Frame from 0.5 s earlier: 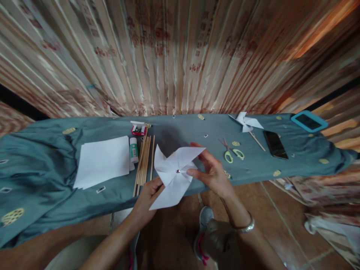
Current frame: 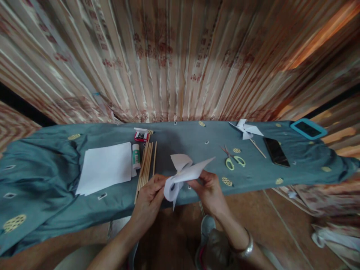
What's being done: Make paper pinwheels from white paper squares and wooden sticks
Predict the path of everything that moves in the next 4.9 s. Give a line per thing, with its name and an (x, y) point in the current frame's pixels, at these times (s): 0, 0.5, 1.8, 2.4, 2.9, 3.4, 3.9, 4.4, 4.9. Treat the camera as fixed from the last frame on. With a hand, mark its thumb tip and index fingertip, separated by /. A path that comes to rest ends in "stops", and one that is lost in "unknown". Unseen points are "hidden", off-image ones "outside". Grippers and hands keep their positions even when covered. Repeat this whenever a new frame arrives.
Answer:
white paper pinwheel on a wooden stick: (180, 177) (184, 177) (183, 184) (184, 185) (180, 188) (185, 173) (186, 169) (190, 167) (188, 161)
left hand: (170, 184)/(174, 193) (169, 185)/(178, 181) (182, 197)/(181, 200) (182, 196)/(180, 195) (182, 196)/(179, 194) (177, 186)/(176, 184) (180, 182)/(178, 179) (185, 178)/(185, 177) (185, 171)/(183, 171)
right hand: (185, 177)/(181, 175) (200, 173)/(196, 157) (188, 184)/(187, 180) (187, 184)/(190, 185) (188, 185)/(189, 184) (203, 167)/(198, 163) (191, 180)/(188, 176) (190, 170)/(190, 172) (187, 162)/(188, 166)

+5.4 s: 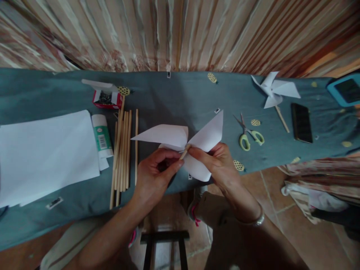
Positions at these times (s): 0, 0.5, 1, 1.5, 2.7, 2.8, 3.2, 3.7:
white paper pinwheel on a wooden stick: (187, 146) (190, 149) (192, 161) (190, 159) (193, 156) (193, 155) (196, 153) (195, 151)
left hand: (183, 162)/(181, 158) (180, 166)/(186, 158) (180, 180)/(187, 168) (177, 179)/(185, 165) (182, 176)/(189, 162) (182, 176)/(189, 162) (183, 172)/(192, 159) (182, 170)/(191, 156)
right hand: (188, 148)/(187, 152) (191, 155)/(190, 156) (193, 171)/(190, 166) (191, 171)/(190, 162) (195, 167)/(193, 162) (195, 167)/(193, 162) (198, 164)/(198, 158) (198, 160)/(197, 156)

